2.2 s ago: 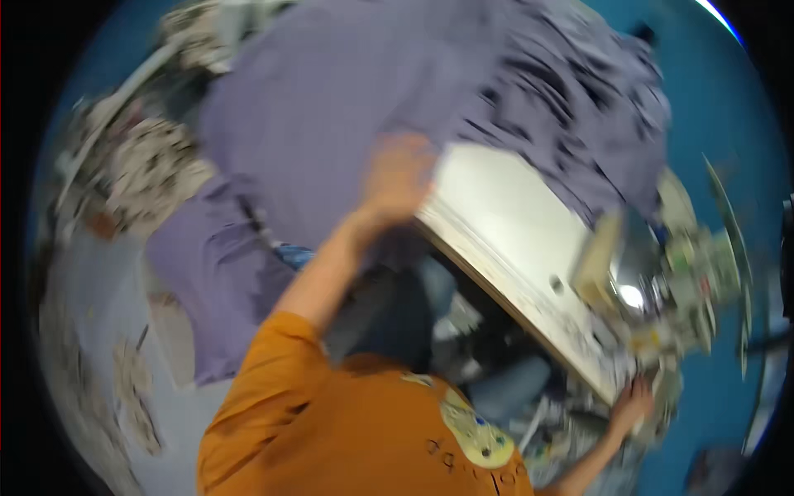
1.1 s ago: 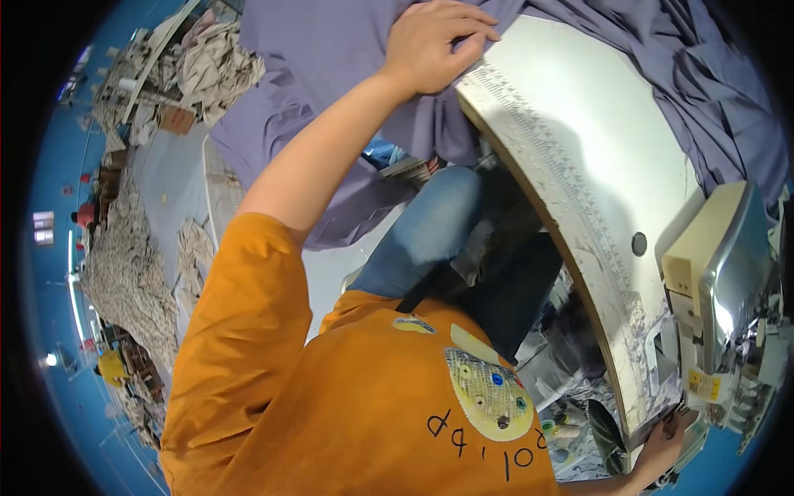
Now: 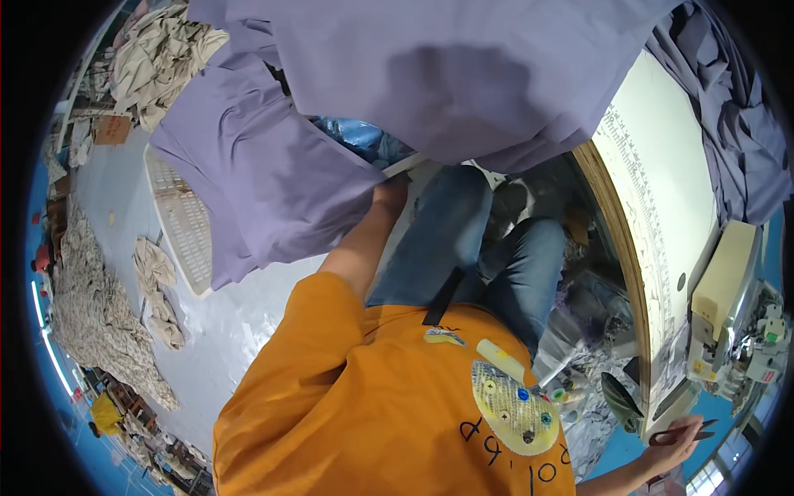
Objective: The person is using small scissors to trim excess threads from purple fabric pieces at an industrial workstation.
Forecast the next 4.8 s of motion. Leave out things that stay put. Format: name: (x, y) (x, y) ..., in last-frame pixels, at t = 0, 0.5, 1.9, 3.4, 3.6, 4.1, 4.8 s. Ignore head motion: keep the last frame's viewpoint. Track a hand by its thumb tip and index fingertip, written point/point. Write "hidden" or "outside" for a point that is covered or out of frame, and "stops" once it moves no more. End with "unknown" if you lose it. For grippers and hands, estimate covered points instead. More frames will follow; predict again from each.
small thread snips: (685, 433) (512, 281) (447, 189) (503, 193) (511, 197) (493, 155) (497, 85)
purple fabric piece: (264, 167) (273, 163) (269, 196) (300, 211) (294, 214) (285, 196) (259, 174)
left hand: (403, 184)/(405, 170) (400, 200)/(397, 191) (309, 247)/(289, 235) (272, 348)/(274, 327) (257, 342)/(267, 327) (176, 333)/(172, 315) (110, 310)/(108, 291)
right hand: (695, 423)/(685, 425) (517, 251)/(512, 264) (411, 190)/(418, 200) (484, 193)/(488, 210) (493, 194)/(496, 213) (471, 155)/(478, 179) (463, 82)/(473, 107)

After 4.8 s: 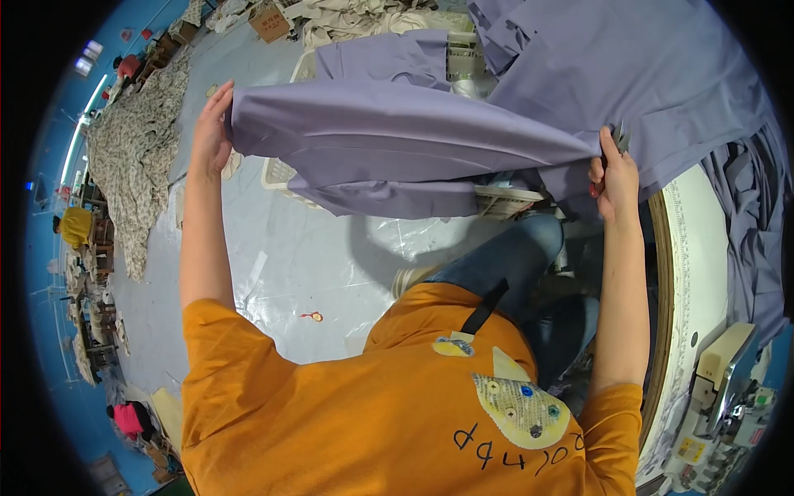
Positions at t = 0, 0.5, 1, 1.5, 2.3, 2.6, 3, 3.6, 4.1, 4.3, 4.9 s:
small thread snips: (619, 140) (570, 214) (558, 229) (546, 242) (543, 242) (542, 243) (546, 247) (485, 239) (422, 232) (421, 232) (477, 220)
purple fabric piece: (397, 130) (397, 163) (394, 170) (393, 168) (384, 163) (386, 161) (389, 161) (388, 155) (389, 146) stops
left hand: (227, 94)/(234, 86) (290, 230)/(298, 223) (317, 267)/(323, 262) (321, 279)/(323, 279) (306, 298)/(299, 295) (317, 283)/(312, 285) (317, 274)/(315, 272) (308, 234)/(313, 229) (325, 203)/(321, 182) (336, 203)/(332, 164) (249, 132)/(251, 113)
right hand: (604, 130)/(601, 148) (550, 213)/(551, 216) (540, 233)/(539, 234) (531, 246)/(530, 245) (529, 249)/(528, 247) (528, 249)/(527, 247) (530, 251)/(529, 250) (513, 244)/(520, 240) (412, 245)/(419, 223) (413, 245)/(420, 226) (467, 227)/(478, 222)

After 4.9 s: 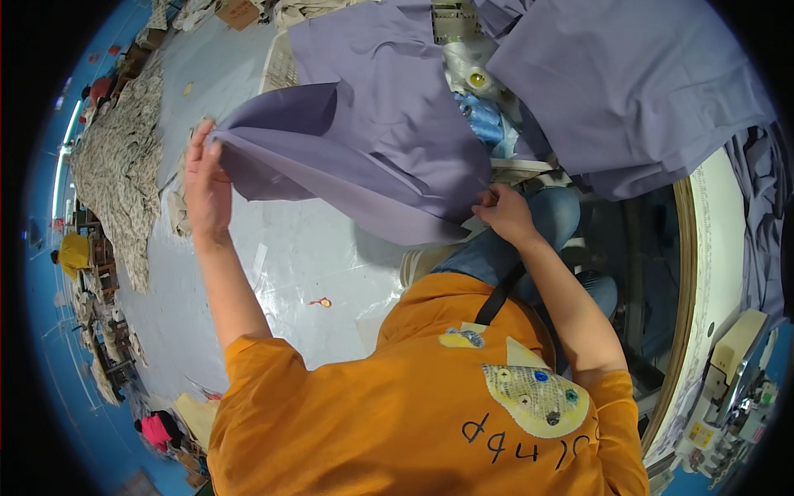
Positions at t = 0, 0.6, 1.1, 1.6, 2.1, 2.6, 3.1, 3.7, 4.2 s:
small thread snips: (485, 200) (445, 185) (429, 155) (431, 182) (400, 230) (381, 208) (379, 201) stops
purple fabric piece: (378, 136) (356, 93) (374, 107) (374, 107) (381, 118) (375, 114) stops
left hand: (216, 144)/(216, 120) (193, 62)/(196, 51) (271, 148)/(268, 149) (372, 204)/(383, 202) (361, 207)/(369, 205) (357, 199)/(363, 199) (362, 201)/(369, 203) (368, 200)/(370, 203) (369, 201)/(369, 203)
right hand: (475, 208)/(485, 201) (432, 194)/(444, 191) (419, 164)/(427, 159) (422, 190)/(427, 190) (399, 222)/(409, 238) (384, 201)/(385, 228) (382, 189)/(382, 214) stops

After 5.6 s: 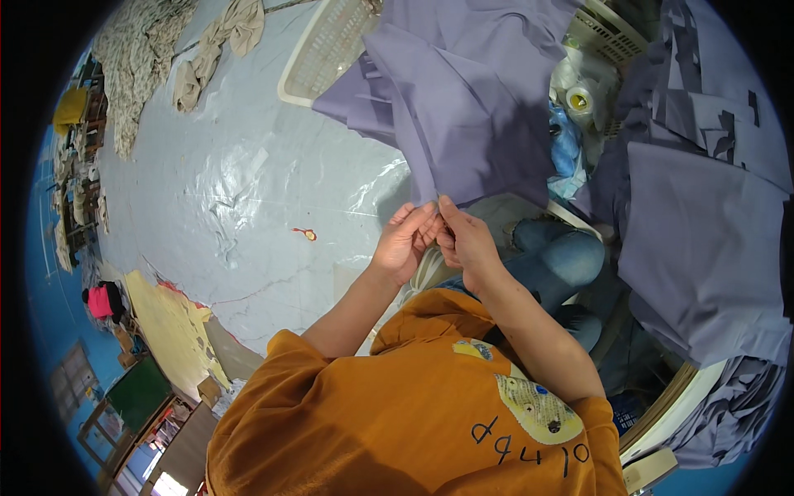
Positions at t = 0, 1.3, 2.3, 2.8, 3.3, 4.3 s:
small thread snips: (439, 207) (445, 208) (442, 202) (439, 197) (437, 193) (434, 185)
left hand: (428, 209)/(427, 208) (424, 209)/(421, 212) (428, 215)/(429, 218) (430, 218)/(432, 220) (430, 221)/(431, 222) (432, 225)/(433, 227)
right hand: (446, 197)/(448, 229) (445, 185)/(444, 216) (444, 179)/(444, 210) (442, 178)/(442, 207) (439, 175)/(441, 203) (434, 164)/(438, 193)

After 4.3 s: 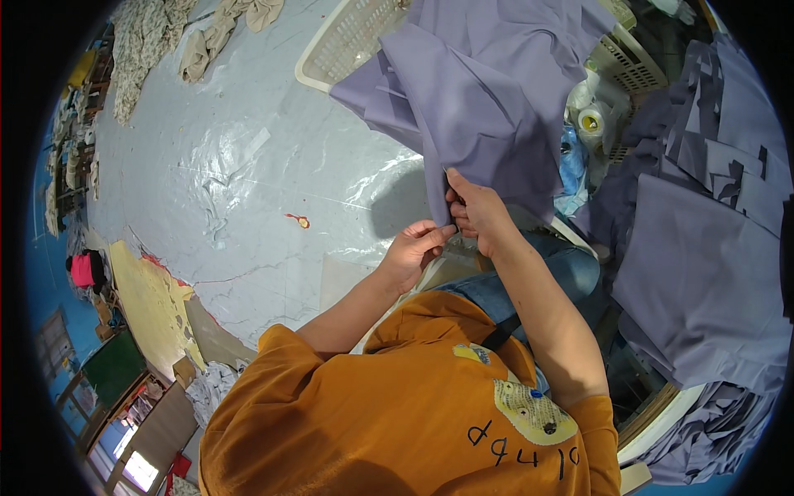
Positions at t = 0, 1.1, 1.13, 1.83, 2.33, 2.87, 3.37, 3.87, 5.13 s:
small thread snips: (452, 190) (446, 185) (446, 185) (444, 181) (446, 188) (440, 180) (437, 180) (435, 178) (428, 176)
left hand: (442, 229)/(443, 230) (445, 239)/(442, 241) (444, 239)/(442, 241) (449, 246)/(447, 247) (450, 246)/(449, 246) (451, 249)/(449, 253) (454, 254)/(452, 257) (458, 258)/(455, 260) (461, 265)/(457, 266)
right hand: (454, 169)/(454, 198) (444, 165)/(445, 190) (443, 165)/(445, 191) (443, 161)/(448, 189) (446, 168)/(455, 199) (437, 159)/(448, 187) (435, 160)/(443, 185) (433, 157)/(439, 183) (428, 160)/(435, 186)

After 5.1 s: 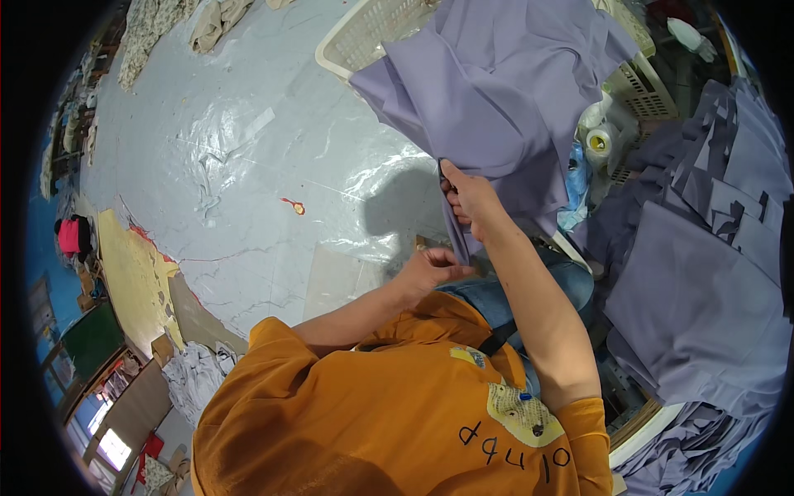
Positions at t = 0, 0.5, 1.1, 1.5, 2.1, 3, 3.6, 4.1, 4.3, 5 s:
left hand: (464, 268)/(460, 269) (465, 271)/(464, 272) (469, 275)/(464, 275) (469, 278)/(464, 276) (467, 282)/(465, 278) (470, 286)/(464, 285) (471, 293)/(464, 291) (475, 296)/(464, 293) (472, 298)/(464, 294) (472, 302)/(464, 297)

